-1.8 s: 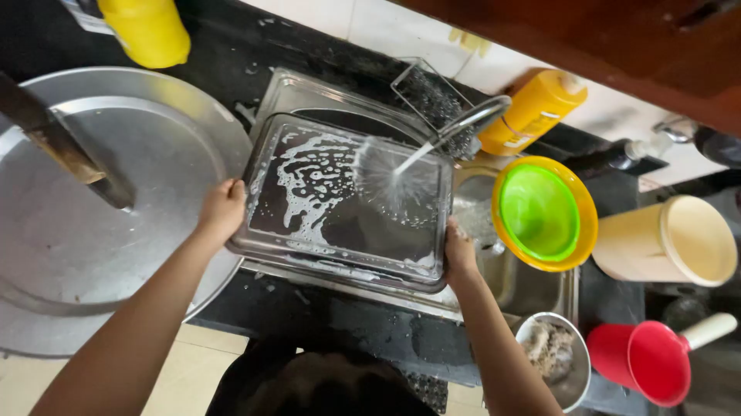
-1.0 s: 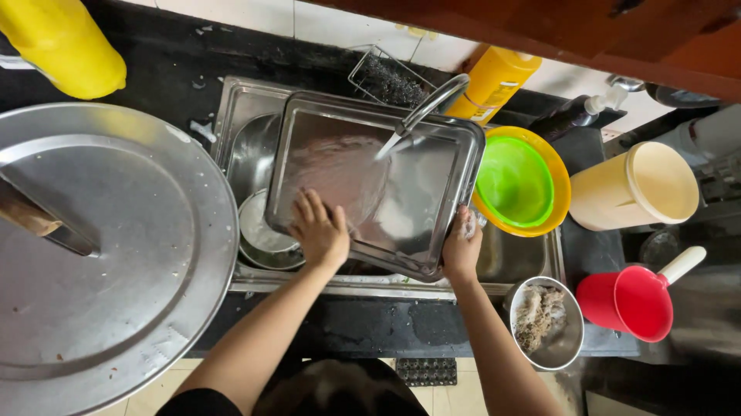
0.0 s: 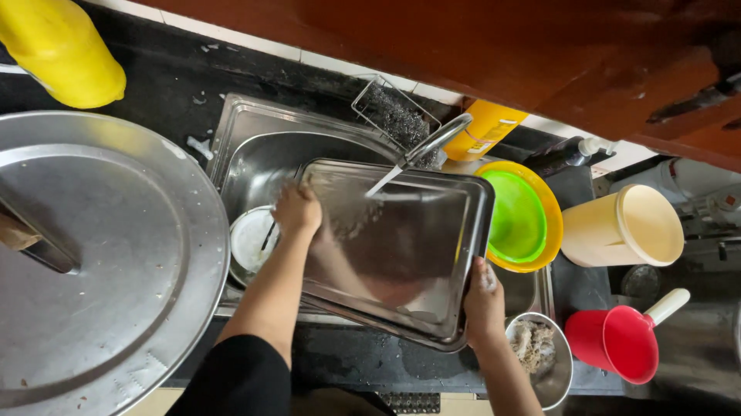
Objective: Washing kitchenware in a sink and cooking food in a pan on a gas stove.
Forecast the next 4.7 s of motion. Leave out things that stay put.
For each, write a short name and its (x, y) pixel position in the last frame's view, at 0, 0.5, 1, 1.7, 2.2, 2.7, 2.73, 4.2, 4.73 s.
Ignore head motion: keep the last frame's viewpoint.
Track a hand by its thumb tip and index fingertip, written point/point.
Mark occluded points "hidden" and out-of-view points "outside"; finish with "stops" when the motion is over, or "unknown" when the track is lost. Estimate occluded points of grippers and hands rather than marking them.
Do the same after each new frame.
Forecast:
rectangular metal baking tray: (391, 252) (372, 245) (323, 213) (262, 237) (244, 226) (219, 225) (221, 224) (373, 229) (368, 191)
left hand: (307, 179)/(293, 181) (272, 205)/(278, 225) (213, 192)/(232, 199) (178, 274)/(202, 278) (171, 280)/(198, 289) (170, 255)/(197, 263) (170, 253)/(197, 260) (272, 204)/(281, 216) (276, 136)/(291, 151)
right hand: (480, 260)/(461, 264) (480, 261)/(457, 261) (442, 228)/(431, 238) (345, 214)/(355, 199) (346, 195)/(342, 193) (345, 197)/(334, 195) (348, 199)/(335, 197) (478, 255)/(477, 247) (443, 260)/(440, 254)

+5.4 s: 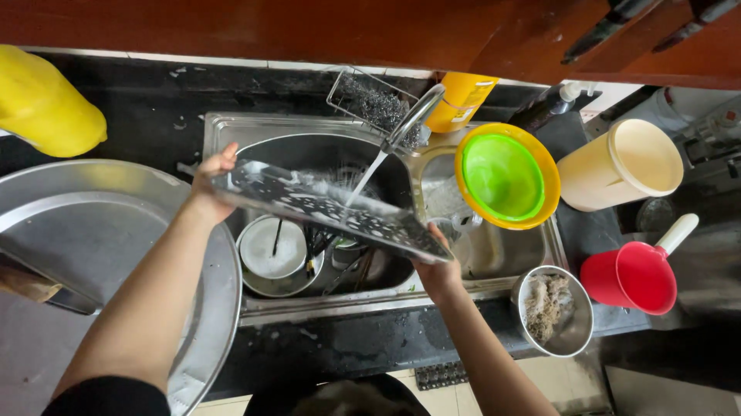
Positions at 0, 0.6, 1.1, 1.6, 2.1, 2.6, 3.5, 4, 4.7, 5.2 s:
rectangular metal baking tray: (330, 209) (344, 252) (377, 232) (380, 232) (382, 241) (322, 234) (303, 265) (310, 259) (293, 263) (289, 266)
left hand: (227, 160)/(235, 149) (251, 211)/(265, 236) (272, 197)/(282, 212) (275, 186)/(290, 202) (272, 187)/(285, 199) (234, 210)/(241, 224) (214, 291)/(224, 292) (266, 306)/(262, 277) (258, 320)/(243, 280) (250, 330)/(235, 296)
right hand: (437, 238)/(431, 224) (445, 280)/(457, 245) (466, 268)/(488, 231) (467, 269)/(487, 238) (481, 272)/(497, 240) (431, 259)/(439, 234) (394, 229)/(399, 221) (358, 177)/(343, 173) (312, 196)/(311, 171) (325, 185)/(325, 168)

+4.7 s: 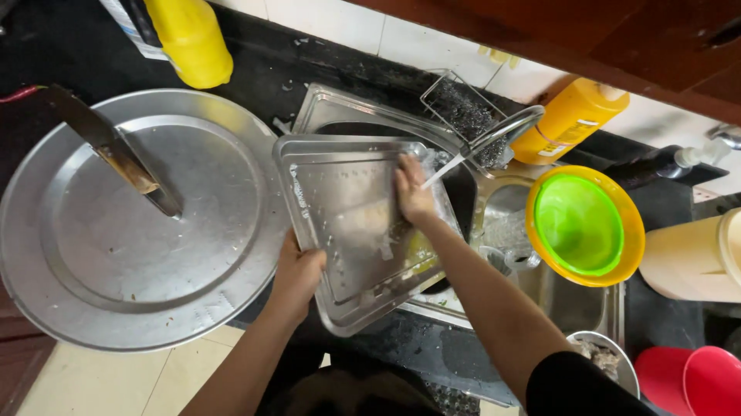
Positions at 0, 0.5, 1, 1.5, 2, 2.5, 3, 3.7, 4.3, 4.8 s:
rectangular metal baking tray: (361, 225) (356, 228) (332, 194) (377, 202) (369, 219) (373, 213) (368, 221) (338, 174) (303, 174) (299, 180)
left hand: (323, 259)/(319, 222) (312, 266)/(307, 235) (323, 265)/(300, 237) (306, 226)/(311, 217) (333, 218)/(335, 209) (346, 220)/(347, 205) (346, 237)/(337, 222) (291, 234)/(294, 219) (255, 229)/(255, 222) (252, 237)/(252, 230)
right hand: (394, 173)/(399, 152) (407, 169)/(411, 154) (399, 228)/(412, 233) (441, 192)/(436, 191) (434, 160)/(428, 154) (381, 191)/(360, 181) (390, 203)/(395, 188) (429, 214)/(427, 223) (426, 184)/(409, 193) (415, 178)/(403, 194)

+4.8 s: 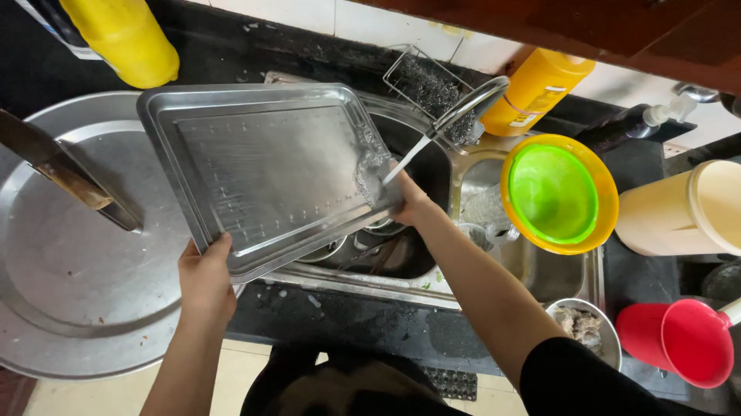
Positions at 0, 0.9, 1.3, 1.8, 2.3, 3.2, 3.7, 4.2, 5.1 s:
rectangular metal baking tray: (272, 173) (262, 176) (201, 165) (229, 182) (253, 173) (324, 232) outside outside (475, 371)
left hand: (226, 237)/(226, 229) (221, 240)/(219, 232) (190, 254)/(196, 260) (182, 267)/(175, 251) (184, 273)/(171, 249) (207, 283)/(237, 257) outside (477, 389)/(501, 375) (526, 385)/(555, 391)
right hand: (394, 162)/(384, 179) (387, 165)/(379, 192) (474, 143)/(484, 137) (482, 137)/(466, 149) (440, 166)/(426, 173) (524, 407)/(530, 388) outside outside (507, 390)/(541, 400)

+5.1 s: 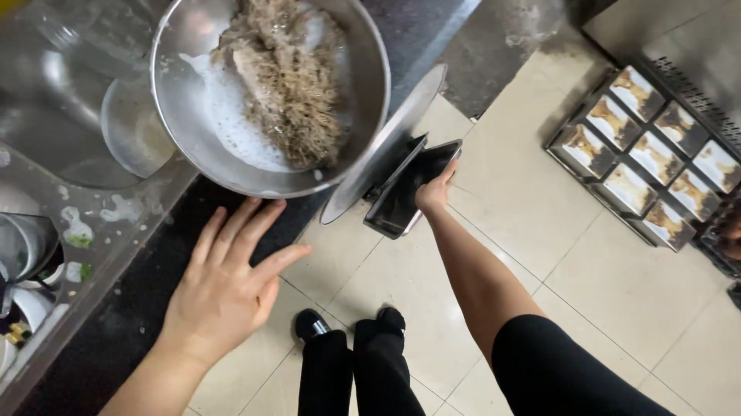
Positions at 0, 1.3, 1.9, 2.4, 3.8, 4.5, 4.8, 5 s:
rectangular metal baking tray: (411, 188) (393, 184) (393, 184) hidden hidden hidden hidden hidden
left hand: (275, 275)/(306, 243) (255, 296)/(286, 263) outside outside outside outside outside outside
right hand: (426, 187)/(457, 160) (401, 284)/(401, 273) outside/(349, 407) outside outside unknown

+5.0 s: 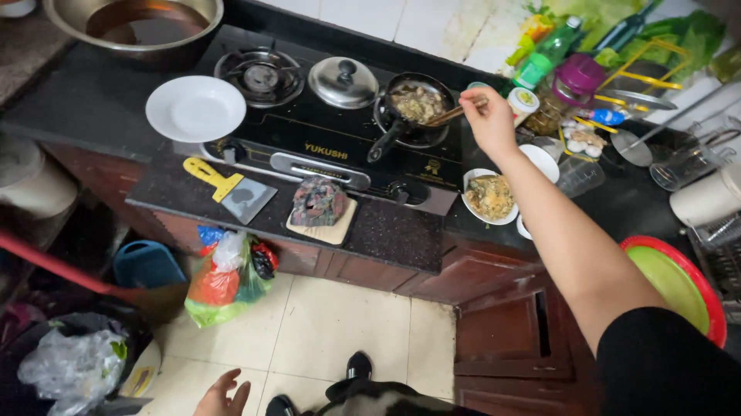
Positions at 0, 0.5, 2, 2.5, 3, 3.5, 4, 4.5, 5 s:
pair of wooden chopsticks: (454, 112) (445, 117) (434, 114) (421, 112) (425, 110) (432, 104) (434, 104) (460, 114) (462, 120)
left hand: (249, 384)/(237, 369) (242, 390)/(228, 379) (399, 157)/(405, 164) (398, 159)/(404, 164) stops
right hand: (462, 100)/(464, 95) (455, 113)/(449, 109) (445, 118)/(440, 111) (430, 130)/(425, 122) (430, 130)/(422, 123) (439, 123)/(430, 114) (445, 128)/(433, 122) (483, 108)/(482, 101) (489, 118)/(490, 108)

